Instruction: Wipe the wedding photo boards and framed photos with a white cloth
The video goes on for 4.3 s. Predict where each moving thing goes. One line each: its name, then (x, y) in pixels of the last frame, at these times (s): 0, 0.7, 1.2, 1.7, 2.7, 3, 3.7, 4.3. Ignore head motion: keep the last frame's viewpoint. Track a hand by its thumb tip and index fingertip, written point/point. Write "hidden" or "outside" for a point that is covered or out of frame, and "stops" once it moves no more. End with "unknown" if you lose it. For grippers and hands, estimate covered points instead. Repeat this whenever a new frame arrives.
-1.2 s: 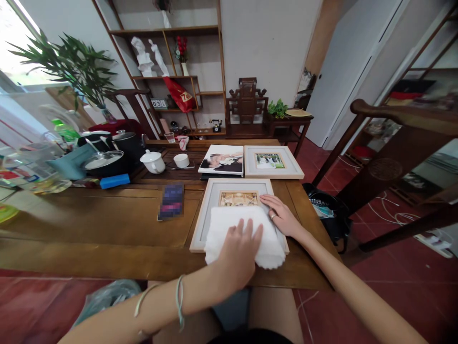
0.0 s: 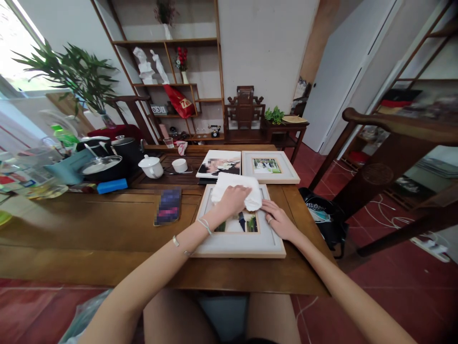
white cloth: (238, 190) (204, 255) (209, 191) (209, 239) (216, 208) (212, 258) (228, 190) (242, 252)
left hand: (241, 198)/(251, 190) (199, 280)/(232, 244) (207, 206)/(224, 185) (201, 263)/(231, 231) (217, 224)/(234, 203) (201, 289)/(236, 245) (229, 205)/(243, 186) (246, 274)/(263, 244)

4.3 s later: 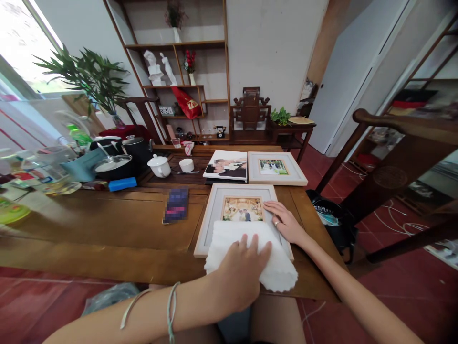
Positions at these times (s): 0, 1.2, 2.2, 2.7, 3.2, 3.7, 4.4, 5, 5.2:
white cloth: (250, 253) (258, 255) (251, 191) (219, 192) (218, 194) (218, 229) (220, 196) (225, 232) (220, 205)
left hand: (254, 275)/(271, 246) (267, 276)/(283, 249) (255, 200)/(268, 193) (223, 201)/(236, 193) (217, 208)/(234, 191) (219, 248)/(235, 220) (222, 210)/(235, 192) (223, 255)/(240, 223) (218, 222)/(231, 197)

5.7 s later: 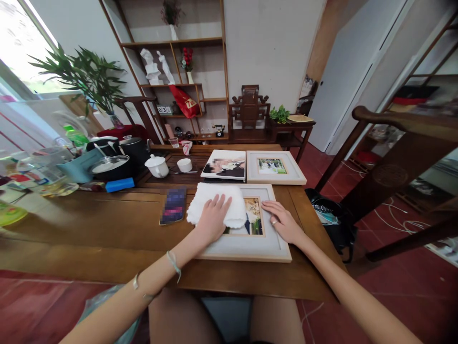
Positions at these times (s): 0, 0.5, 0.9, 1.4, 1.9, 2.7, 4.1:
white cloth: (217, 205) (215, 239) (219, 191) (211, 243) (217, 206) (230, 263) (231, 213)
left hand: (218, 222)/(231, 199) (209, 264)/(233, 228) (219, 207)/(229, 184) (209, 267)/(230, 229) (219, 223)/(229, 195) (232, 291)/(250, 246) (230, 232)/(247, 206)

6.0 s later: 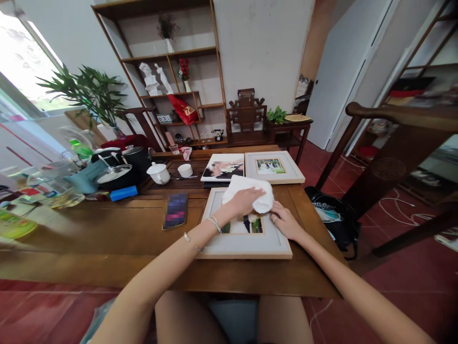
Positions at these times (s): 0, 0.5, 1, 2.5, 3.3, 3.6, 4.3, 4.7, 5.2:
white cloth: (248, 193) (211, 195) (216, 246) (220, 212) (224, 215) (223, 245) (227, 197) (228, 239) (230, 230)
left hand: (253, 202)/(266, 193) (215, 204)/(232, 195) (215, 265)/(240, 237) (216, 228)/(230, 204) (228, 232)/(235, 207) (220, 270)/(235, 230) (227, 213)/(239, 190) (228, 263)/(242, 227) (233, 253)/(243, 220)

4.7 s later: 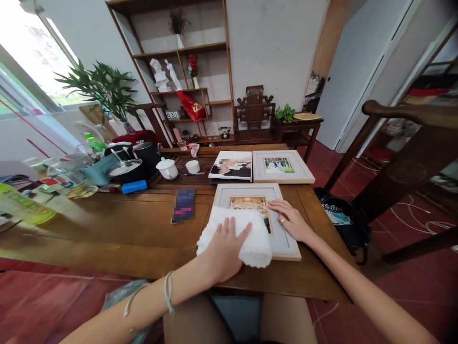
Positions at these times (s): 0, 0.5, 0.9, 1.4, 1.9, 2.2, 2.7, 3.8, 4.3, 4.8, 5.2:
white cloth: (235, 236) (238, 228) (238, 191) (247, 247) (245, 233) (243, 197) (259, 240) (250, 193) (235, 197) (225, 241) (225, 215)
left hand: (236, 260)/(250, 225) (240, 251)/(251, 218) (240, 205)/(249, 181) (247, 269)/(264, 236) (247, 255)/(261, 223) (242, 213)/(257, 193) (265, 260)/(274, 231) (245, 206)/(265, 191) (236, 206)/(253, 196) (227, 257)/(243, 232) (224, 230)/(243, 210)

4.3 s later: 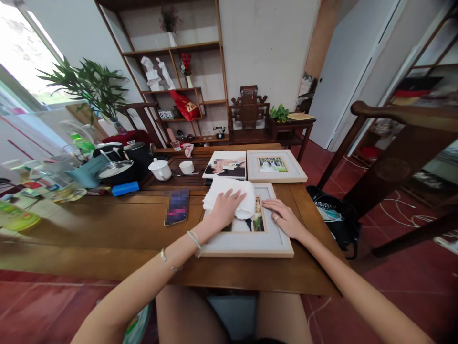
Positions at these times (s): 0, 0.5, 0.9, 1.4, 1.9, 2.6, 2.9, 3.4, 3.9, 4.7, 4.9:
white cloth: (230, 197) (219, 240) (219, 215) (223, 202) (222, 234) (216, 198) (213, 249) (217, 198) (220, 216) (230, 197) (232, 194)
left hand: (231, 205)/(247, 195) (221, 257)/(237, 231) (219, 230)/(238, 210) (225, 213)/(235, 195) (220, 246)/(238, 220) (216, 210)/(230, 194) (213, 264)/(233, 237) (217, 212)/(228, 190) (220, 233)/(236, 209) (231, 211)/(241, 189) (234, 208)/(243, 188)

